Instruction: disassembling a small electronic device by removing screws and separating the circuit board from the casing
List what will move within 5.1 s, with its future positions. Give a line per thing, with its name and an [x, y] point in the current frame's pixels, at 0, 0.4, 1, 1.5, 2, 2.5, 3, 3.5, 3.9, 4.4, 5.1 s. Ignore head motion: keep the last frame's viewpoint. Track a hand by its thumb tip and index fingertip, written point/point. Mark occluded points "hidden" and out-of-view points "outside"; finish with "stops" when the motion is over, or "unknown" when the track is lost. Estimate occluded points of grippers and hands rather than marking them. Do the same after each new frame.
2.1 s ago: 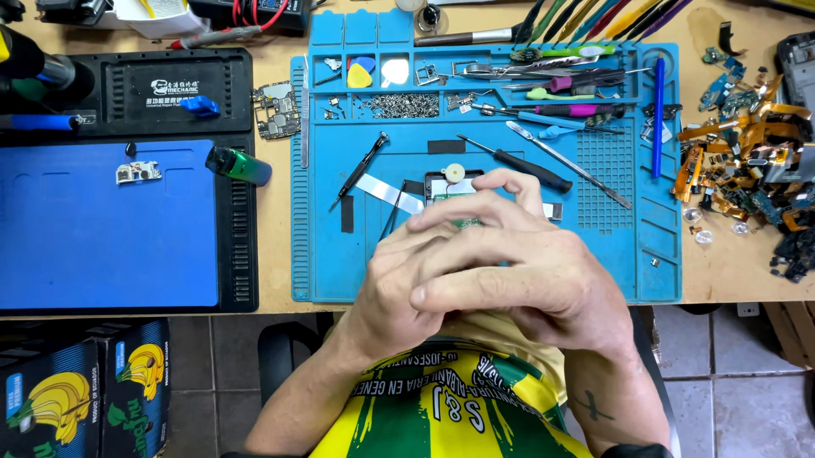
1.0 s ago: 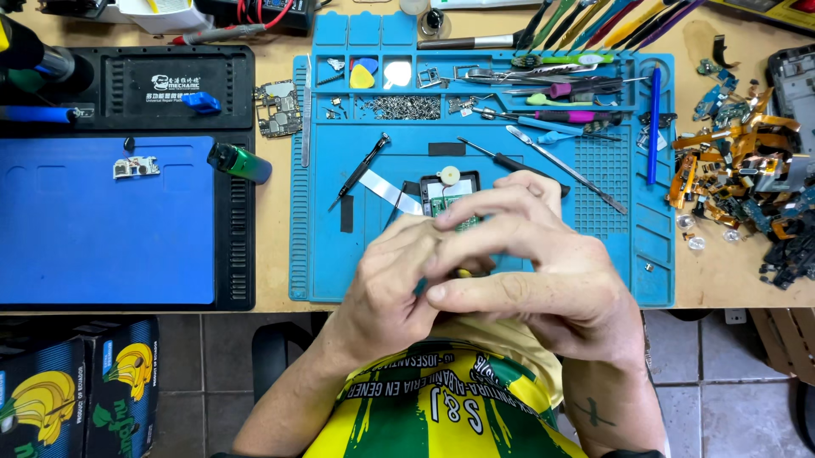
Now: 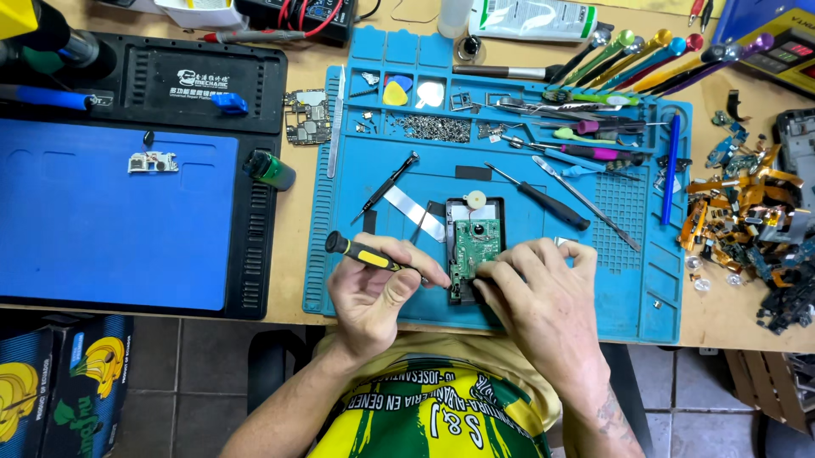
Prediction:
black and yellow screwdriver: [379, 261] [383, 260] [377, 265] [346, 224] [329, 230] [331, 225] [320, 247] stops
green circuit board with buzzer: [475, 249] [469, 249] [466, 253] [466, 253] [476, 257] [465, 269] [468, 271] [453, 273] [467, 263] [464, 247] [465, 253]
black plastic multimeter casing: [475, 251] [470, 251] [466, 255] [466, 255] [476, 257] [465, 272] [464, 271] [451, 267] [466, 246] [464, 233] [464, 240]
left hand: [410, 272]/[406, 260] [412, 275]/[408, 263] [403, 275]/[400, 267] [362, 257]/[370, 227] [324, 255]/[320, 225] [329, 249]/[321, 226] [461, 329]/[442, 265] [459, 325]/[431, 274] [446, 304]/[439, 273] [435, 284]/[429, 276] [426, 275]/[415, 253]
right hand: [472, 276]/[484, 270] [473, 281]/[482, 278] [360, 129]/[359, 115] [481, 265]/[477, 237] [480, 287]/[479, 219] [474, 305]/[469, 234] [458, 306]/[468, 237] [447, 299]/[441, 241] [455, 285]/[473, 234] [456, 268]/[468, 228] [450, 268]/[482, 228]

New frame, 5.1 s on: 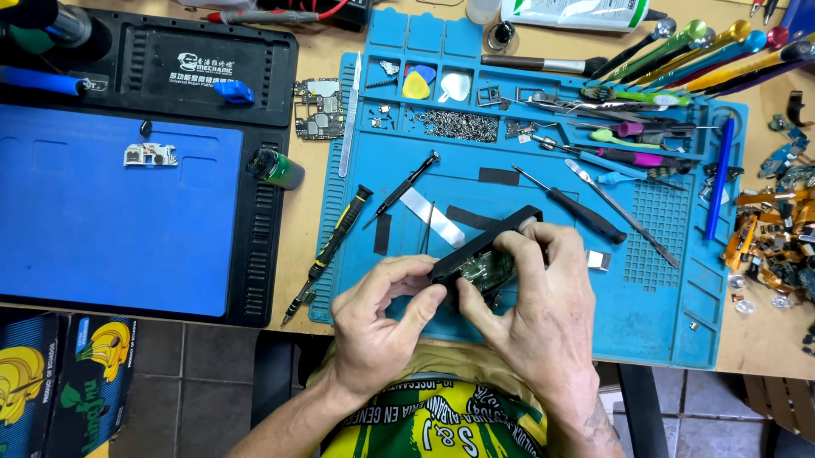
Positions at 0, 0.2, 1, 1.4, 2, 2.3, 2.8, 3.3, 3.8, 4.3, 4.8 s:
green circuit board with buzzer: [485, 268] [475, 275] [470, 282] [470, 283] [622, 261] [609, 268] [581, 292] [575, 277] [565, 281] [559, 281] [578, 287]
black plastic multimeter casing: [485, 254] [479, 269] [462, 281] [459, 283] [475, 277] [475, 272] [472, 261] [467, 253] [468, 255] [465, 248] [489, 248]
round black selector dial: hidden hidden hidden hidden [472, 276] [471, 271] [470, 261] [466, 253] [466, 255] [464, 249] [487, 250]
small LCD display: hidden hidden hidden hidden [511, 262] [512, 253] [508, 234] [499, 221] [498, 223] [491, 214] [509, 214]
left hand: [442, 293]/[430, 268] [430, 286]/[423, 259] [423, 273]/[425, 254] [417, 267]/[420, 249] [415, 274]/[417, 259] [415, 273]/[416, 258] [410, 274]/[412, 254] [415, 281]/[412, 253] [411, 281]/[405, 255] [412, 283]/[407, 259] [445, 294]/[440, 280]
right hand: [468, 282]/[505, 242] [460, 303]/[498, 241] [476, 310]/[494, 252] [476, 318]/[488, 255] [680, 289]/[597, 251] [609, 277]/[612, 235] [601, 274]/[603, 257] [582, 295]/[604, 250] [541, 318]/[621, 244] [539, 310]/[598, 246] [563, 298]/[608, 268]

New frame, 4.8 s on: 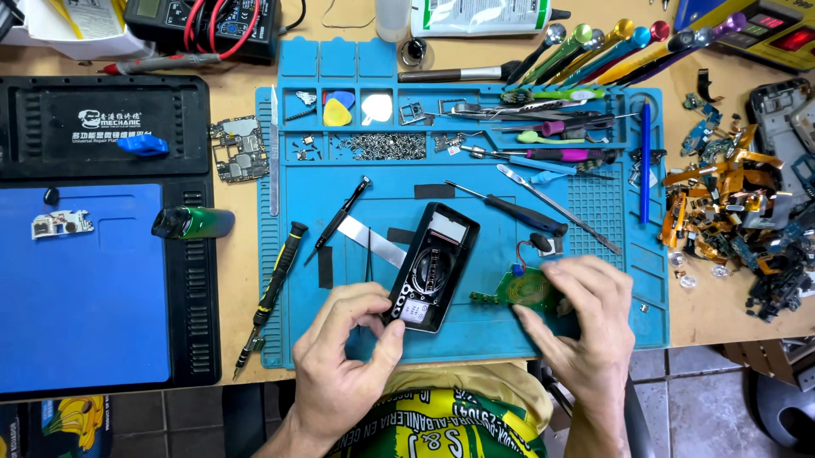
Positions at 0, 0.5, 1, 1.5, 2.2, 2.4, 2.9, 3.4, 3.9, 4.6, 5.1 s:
green circuit board with buzzer: [527, 290] [506, 315] [487, 358] [498, 342] [483, 355] [481, 356] [479, 353] [462, 342] [461, 348] [492, 342] [440, 332]
left hand: [394, 321]/[387, 308] [408, 315]/[402, 295] [477, 348]/[476, 300] [433, 376]/[436, 378] [447, 370]/[439, 363] [422, 346]/[435, 365] [444, 374]/[444, 375] [454, 367]/[458, 360] [447, 370]/[449, 370] [422, 374]/[428, 330] [427, 343]/[424, 329]
right hand: [516, 302]/[551, 268] [515, 336]/[519, 317] [497, 387]/[493, 353] [500, 366]/[514, 340] [511, 422]/[504, 417] [513, 422]/[508, 421] [501, 401]/[499, 410] [482, 375]/[490, 401] [482, 381]/[509, 404] [476, 377]/[539, 326] [459, 406]/[517, 359]

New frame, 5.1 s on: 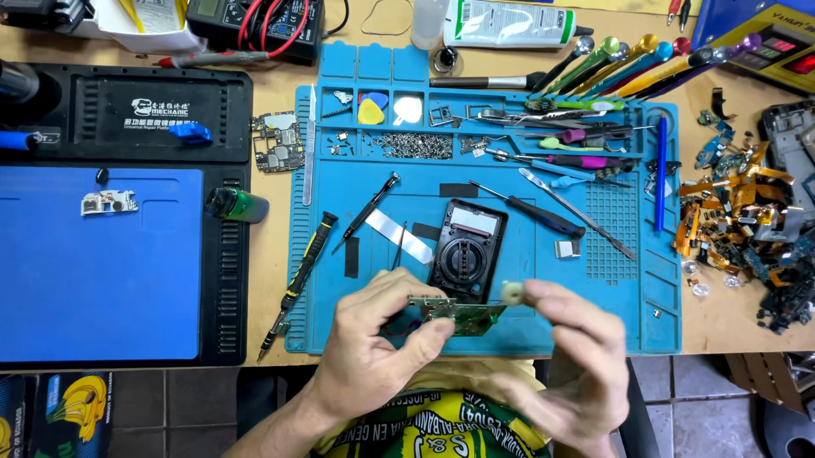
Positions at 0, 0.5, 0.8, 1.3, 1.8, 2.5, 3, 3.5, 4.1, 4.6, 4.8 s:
green circuit board with buzzer: [463, 314] [462, 320] [440, 301] [438, 288] [424, 272] [350, 293] [134, 293] [92, 261] [106, 255] stops
left hand: [452, 323]/[447, 312] [452, 336]/[448, 318] [442, 319]/[435, 305] [431, 307]/[429, 290] [406, 284]/[397, 269] [318, 295]/[324, 282] [97, 291]/[111, 282] [57, 260]/[52, 248] [109, 292]/[100, 283] [493, 350]/[463, 309] [500, 312]/[468, 281]
right hand: [477, 388]/[540, 338] [509, 322]/[504, 298] [509, 336]/[519, 331] [493, 355]/[502, 348] [518, 310]/[501, 337] [484, 320]/[473, 342] [563, 280]/[577, 270] [554, 273]/[540, 265] [543, 304]/[525, 318] [530, 296]/[521, 309] [534, 294]/[522, 309]

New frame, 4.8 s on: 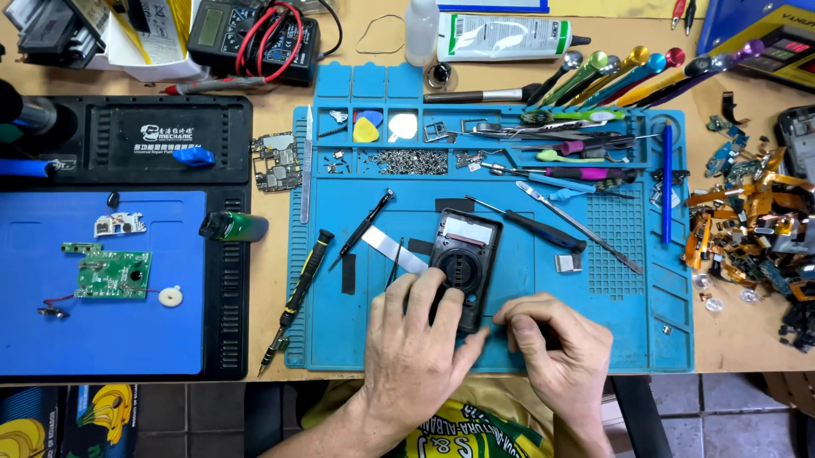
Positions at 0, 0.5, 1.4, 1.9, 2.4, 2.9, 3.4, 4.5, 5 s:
black plastic multimeter casing: [461, 270] [477, 313] [500, 347] [498, 355] [511, 368] [501, 376] [502, 372] [528, 317] [596, 296]
round black selector dial: [460, 268] [458, 278] [454, 294] stops
small LCD display: [467, 232] [490, 259] [540, 320] [544, 319] [544, 317] [532, 340] [494, 314] [385, 305] [371, 302]
left hand: [491, 327]/[458, 296] [427, 343]/[437, 330] [487, 382]/[467, 382] [472, 387]/[458, 381] [481, 449]/[471, 391] [514, 330]/[520, 320] [488, 323]/[485, 315] [372, 327]/[360, 322] [351, 329]/[334, 318]
right hand: [521, 311]/[511, 325] [515, 319]/[527, 270] [531, 313]/[549, 309] [525, 319]/[551, 315] [543, 332]/[547, 313] [515, 333]/[531, 324] [508, 331]/[519, 310] [558, 281]/[556, 299] [646, 303]/[642, 259]

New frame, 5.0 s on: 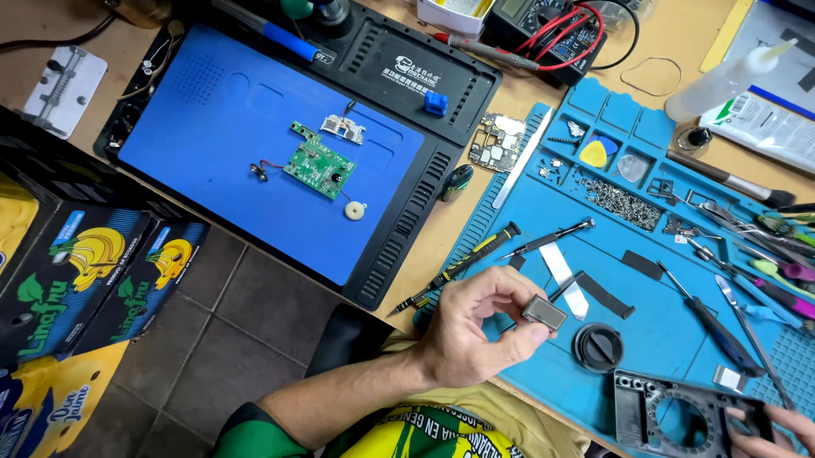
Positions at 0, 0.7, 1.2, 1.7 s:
black plastic multimeter casing: [690, 417] [694, 422] [681, 417] [731, 419]
small LCD display: [544, 313] [542, 311] [577, 337] [607, 387]
left hand: [543, 331]/[531, 312] [541, 328]/[530, 310] [559, 338]/[564, 334] [601, 397]/[598, 391]
right hand: [751, 456]/[769, 411] [734, 442]/[736, 415] [743, 455]/[736, 408] [619, 427]/[598, 351]

